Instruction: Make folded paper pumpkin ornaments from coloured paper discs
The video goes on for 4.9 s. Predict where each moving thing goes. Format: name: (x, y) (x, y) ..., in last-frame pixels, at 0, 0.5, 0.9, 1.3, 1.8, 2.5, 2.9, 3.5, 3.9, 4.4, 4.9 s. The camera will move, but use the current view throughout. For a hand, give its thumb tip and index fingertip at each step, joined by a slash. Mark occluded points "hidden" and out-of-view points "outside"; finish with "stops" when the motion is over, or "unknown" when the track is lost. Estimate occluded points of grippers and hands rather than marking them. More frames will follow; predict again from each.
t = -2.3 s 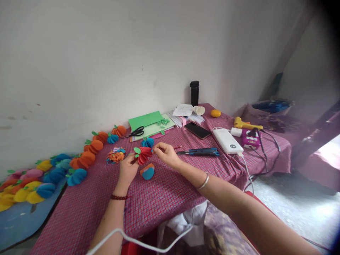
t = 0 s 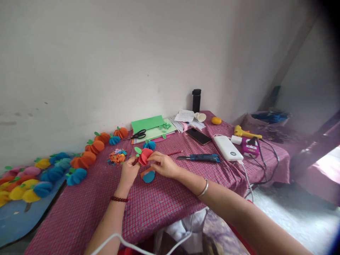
red paper pumpkin with green leaf: (145, 157) (146, 157) (145, 157) (149, 161) (148, 159) (150, 164) (150, 162) (150, 157) (150, 157) (152, 156) (147, 157)
left hand: (143, 160)/(143, 162) (143, 161)/(143, 162) (144, 161)/(144, 159) (148, 164)/(148, 163) (147, 163)/(146, 163) (152, 167)/(152, 165) (151, 165)/(150, 166) (145, 160)/(145, 160) (141, 166)/(149, 161) (137, 159)/(139, 159) (142, 159)/(142, 162)
right hand: (152, 165)/(146, 163) (151, 161)/(151, 154) (154, 158)/(152, 156) (156, 156)/(154, 149) (156, 156)/(153, 154) (154, 162)/(152, 157) (154, 160)/(153, 160) (158, 156)/(154, 157) (157, 157)/(153, 158) (159, 155)/(156, 156) (157, 157)/(154, 156)

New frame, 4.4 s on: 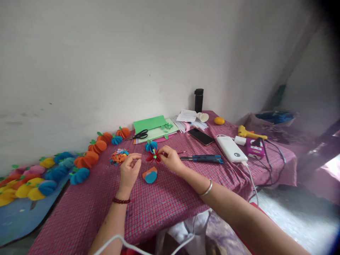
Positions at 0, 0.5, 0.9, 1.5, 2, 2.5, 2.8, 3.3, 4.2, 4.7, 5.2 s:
red paper pumpkin with green leaf: (154, 157) (149, 157) (130, 153) (150, 161) (150, 161) (151, 164) (154, 157) (157, 154) (156, 157) (154, 159) (151, 161)
left hand: (139, 160)/(141, 160) (144, 159)/(144, 162) (129, 156)/(128, 160) (148, 163)/(146, 161) (149, 163)/(148, 162) (152, 164)/(149, 157) (150, 162)/(149, 159) (153, 164)/(154, 160) (147, 161)/(145, 152) (148, 161)/(147, 163) (147, 161)/(147, 163)
right hand: (161, 155)/(158, 156) (159, 157)/(156, 156) (159, 157)/(156, 157) (158, 157)/(155, 157) (158, 157)/(156, 160) (157, 162)/(157, 162) (157, 156)/(159, 158) (160, 154)/(162, 155) (158, 157)/(160, 159) (161, 150)/(160, 156) (156, 159)/(155, 157)

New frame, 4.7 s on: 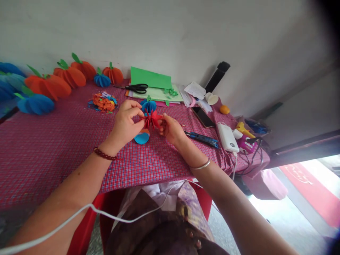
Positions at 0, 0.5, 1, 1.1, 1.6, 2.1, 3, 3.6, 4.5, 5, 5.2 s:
red paper pumpkin with green leaf: (152, 120) (149, 120) (150, 120) (149, 119) (147, 116) (150, 117) (148, 117) (150, 120) (149, 120) (148, 119) (142, 112)
left hand: (145, 118)/(143, 120) (143, 119)/(143, 121) (145, 118)/(144, 120) (143, 117)/(143, 119) (142, 116)/(142, 119) (143, 118)/(146, 121) (143, 118)/(144, 120) (146, 120)/(147, 123) (143, 114)/(142, 117) (142, 114)/(140, 115) (136, 108)/(133, 107)
right hand: (163, 113)/(159, 119) (156, 119)/(155, 117) (164, 116)/(161, 119) (163, 116)/(160, 121) (162, 115)/(161, 119) (160, 113)/(155, 121) (171, 107)/(169, 117) (155, 121)/(154, 124) (168, 108)/(166, 115) (177, 103)/(174, 118) (171, 107)/(169, 114)

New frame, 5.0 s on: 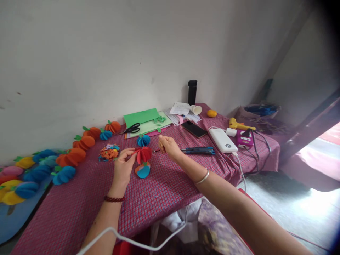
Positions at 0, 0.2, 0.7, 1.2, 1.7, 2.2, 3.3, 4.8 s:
red paper pumpkin with green leaf: (143, 154) (136, 152) (130, 151) (134, 152) (138, 154) (140, 154) (144, 152) (144, 153)
left hand: (137, 153)/(136, 154) (130, 151)/(128, 151) (123, 152)/(120, 152) (127, 152)/(125, 150) (132, 153)/(130, 153) (134, 154)/(132, 155) (136, 155)/(137, 157) (137, 154)/(140, 159)
right hand: (159, 135)/(162, 146) (155, 140)/(157, 145) (155, 144)/(150, 140) (153, 145)/(153, 144) (148, 149)/(153, 151) (149, 153)/(149, 153) (151, 151)/(154, 155) (150, 152)/(151, 155)

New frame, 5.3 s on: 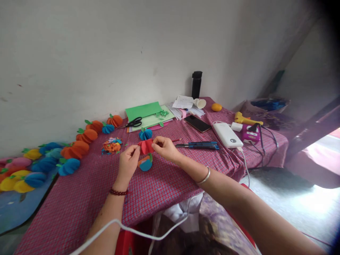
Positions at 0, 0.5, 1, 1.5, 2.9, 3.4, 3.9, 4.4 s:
left hand: (140, 148)/(143, 151) (145, 151)/(145, 150) (148, 152)/(145, 150) (148, 152)/(147, 150) (147, 152)/(146, 154) stops
right hand: (153, 145)/(154, 148) (151, 149)/(152, 149) (151, 151)/(152, 151) (152, 151)/(152, 151) (152, 149)/(153, 151) (147, 149)/(151, 150) (146, 152)/(151, 149) (150, 147)/(152, 149)

